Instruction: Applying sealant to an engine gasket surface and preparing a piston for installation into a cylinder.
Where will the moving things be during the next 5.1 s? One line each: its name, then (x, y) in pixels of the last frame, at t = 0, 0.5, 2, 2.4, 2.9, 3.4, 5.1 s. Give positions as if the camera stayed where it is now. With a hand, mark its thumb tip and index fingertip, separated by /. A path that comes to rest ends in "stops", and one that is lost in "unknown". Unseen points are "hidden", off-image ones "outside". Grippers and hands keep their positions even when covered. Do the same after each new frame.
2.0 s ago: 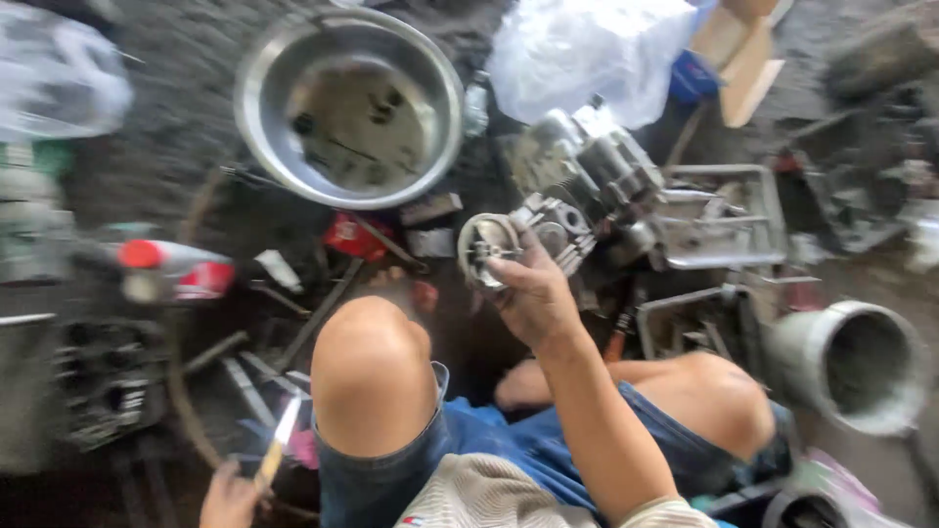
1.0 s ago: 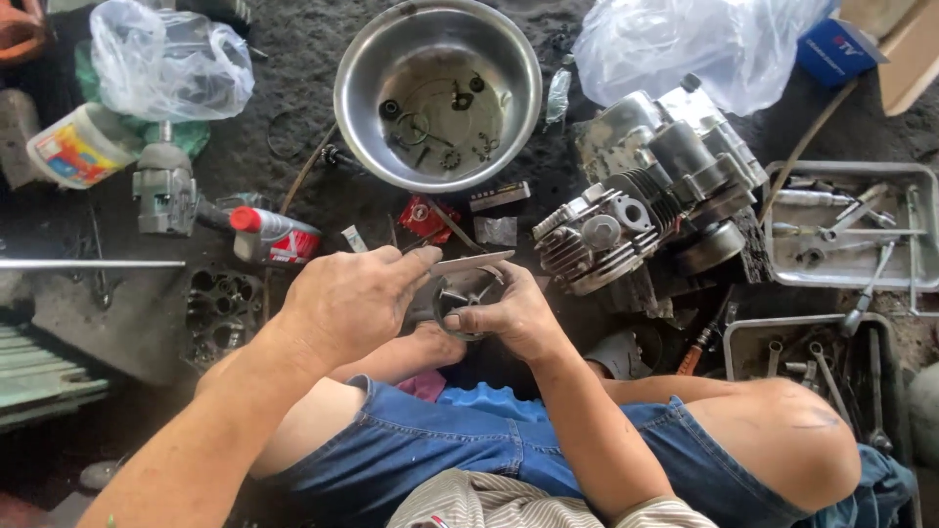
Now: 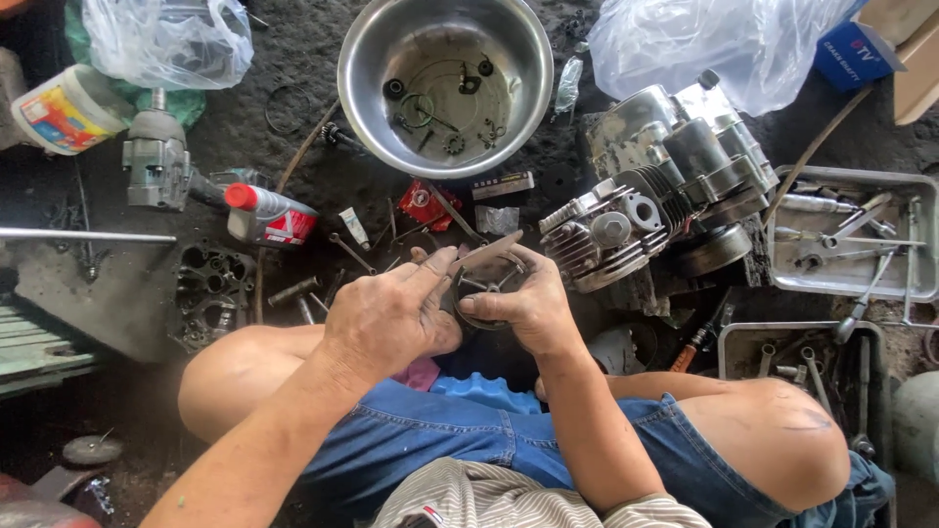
round ribbed metal engine cover: (491, 289) (495, 271) (463, 260) (467, 259) (471, 267) (483, 272) (470, 262)
yellow-handled scraping knife: (462, 264) (460, 246) (339, 216) (399, 274) (427, 269) (450, 272) (436, 257)
left hand: (442, 284)/(454, 253) (445, 285)/(453, 243) (380, 235)/(377, 232) (408, 303)/(407, 289) (417, 291)/(422, 258) (438, 307)/(441, 262) (432, 288)/(420, 240)
right hand: (450, 307)/(467, 258) (465, 274)/(498, 239) (454, 269)/(471, 224) (461, 264)/(467, 233) (447, 273)/(462, 238) (467, 275)/(480, 251) (467, 266)/(474, 241)

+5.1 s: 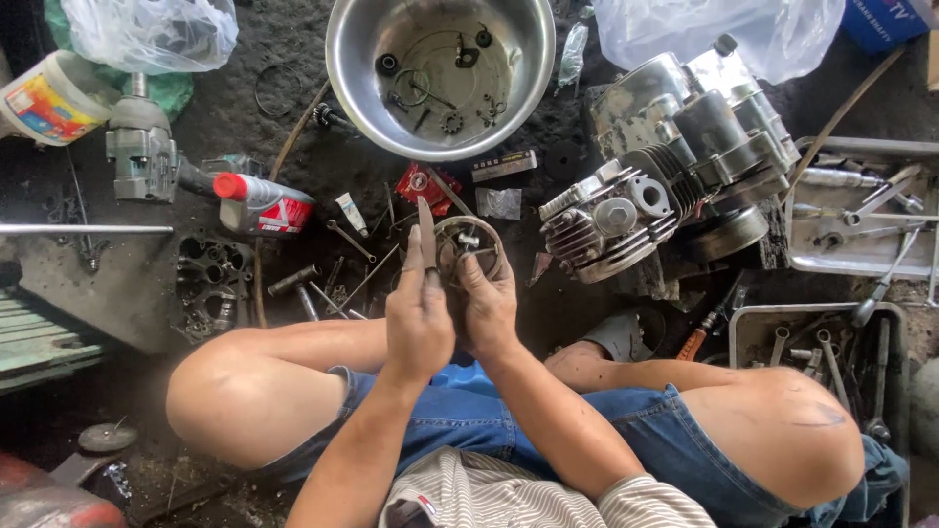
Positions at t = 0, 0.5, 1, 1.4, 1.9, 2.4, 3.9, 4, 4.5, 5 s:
round ribbed metal engine cover: (467, 252) (471, 261) (481, 231) (468, 250) (464, 247) (460, 265) (477, 270) (482, 268) (456, 242) (413, 304)
yellow-handled scraping knife: (428, 249) (366, 269) (423, 282) (353, 237) (403, 290) (371, 274) (405, 275) (408, 297) (329, 262) (333, 289)
left hand: (425, 282)/(410, 233) (366, 291)/(358, 256) (424, 294)/(420, 268) (366, 249)/(350, 226) (417, 300)/(391, 265) (368, 281)/(370, 278) (408, 288)/(402, 267) (406, 308)/(401, 287) (325, 274)/(330, 254) (401, 293)/(405, 263)
right hand: (463, 257)/(470, 230) (475, 274)/(474, 258) (486, 225)/(489, 211) (467, 233)/(472, 220) (463, 237)/(462, 222) (464, 246)/(456, 228) (482, 233)/(470, 235) (488, 232)/(474, 234) (461, 257)/(453, 242) (461, 255)/(407, 254)

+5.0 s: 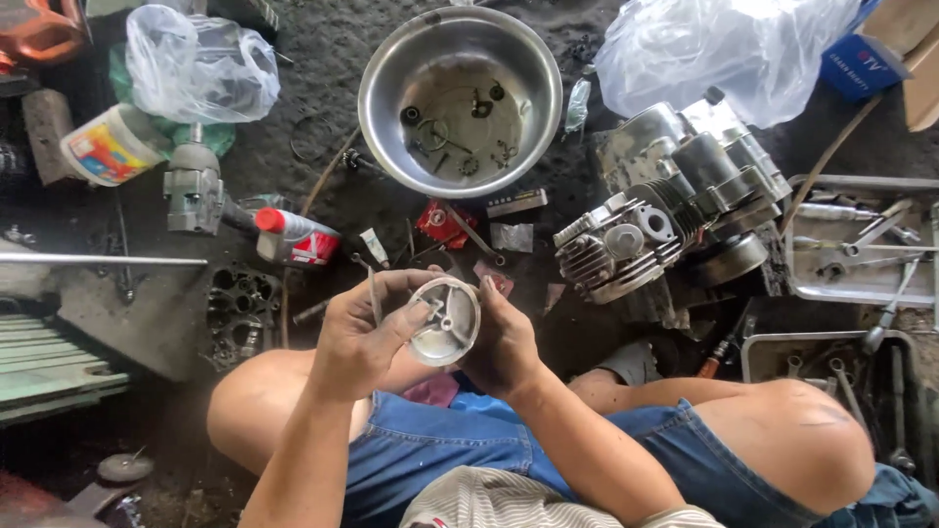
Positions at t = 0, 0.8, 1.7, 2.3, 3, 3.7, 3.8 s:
round ribbed metal engine cover: (442, 320) (470, 293) (499, 293) (500, 294) (489, 312) stops
yellow-handled scraping knife: (376, 301) (428, 338) (450, 326) (463, 338) (434, 316) (429, 314) (426, 310)
left hand: (435, 305)/(437, 279) (433, 343)/(419, 323) (448, 327)/(443, 311) (459, 336)/(453, 319) (444, 331)/(431, 316) (423, 321)/(421, 307) (424, 317)/(421, 300)
right hand: (483, 278)/(433, 278) (500, 260)/(475, 248) (548, 264)/(521, 262) (539, 262)/(521, 260) (511, 276)/(504, 271) stops

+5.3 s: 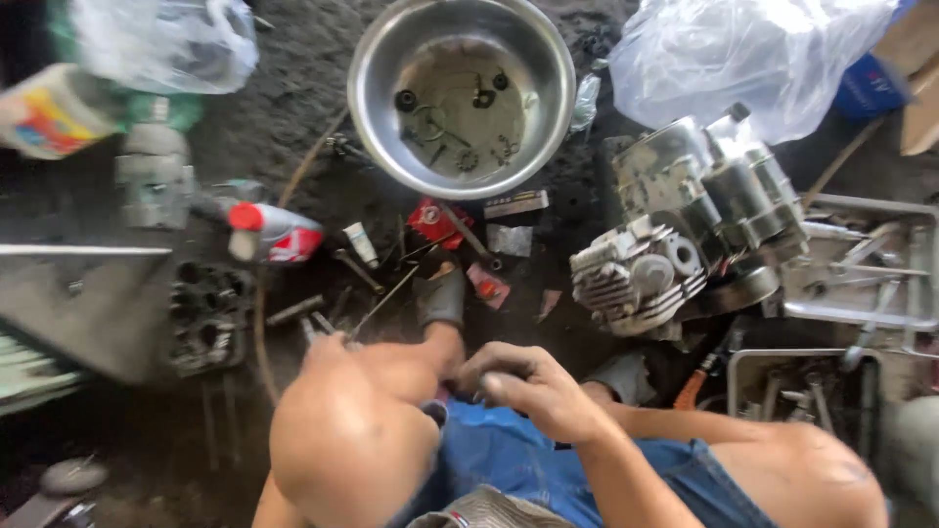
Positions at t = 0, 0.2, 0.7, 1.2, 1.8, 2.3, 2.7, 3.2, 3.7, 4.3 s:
round ribbed metal engine cover: (481, 390) (545, 411) (536, 382) (535, 369) (559, 392) (516, 466) (583, 526) (570, 480) (549, 436) (523, 376)
small white sealant tube: (361, 243) (361, 243) (361, 243) (361, 243) (360, 235) (452, 390) (533, 452) (542, 415) (537, 358) (366, 292)
green rubber O-ring: (427, 123) (427, 123) (427, 123) (431, 195) (437, 281) (501, 317) hidden hidden hidden hidden
left hand: (315, 305)/(317, 324) (387, 190)/(382, 187) (416, 143)/(411, 133) unknown
right hand: (481, 379)/(453, 369) (534, 381)/(525, 377) (531, 365)/(522, 370) (535, 357)/(528, 359) (564, 352)/(556, 385) (483, 433)/(468, 375) (538, 484)/(528, 470) (540, 427)/(531, 416) (522, 381)/(512, 363) (542, 349)/(517, 346)

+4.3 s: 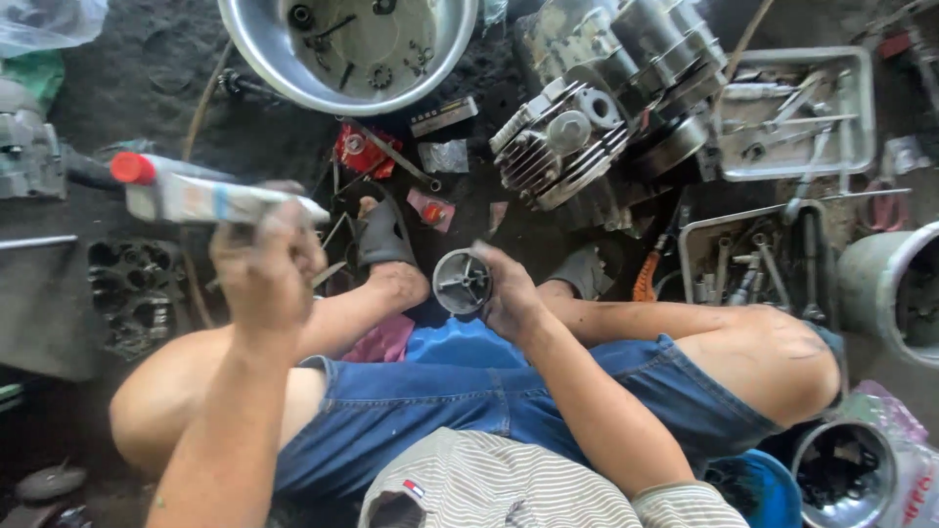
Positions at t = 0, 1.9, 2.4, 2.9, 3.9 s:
round ribbed metal engine cover: (462, 282) hidden (450, 267) (455, 267) (452, 257)
small white sealant tube: (242, 202) hidden (358, 229) (402, 247) (406, 265)

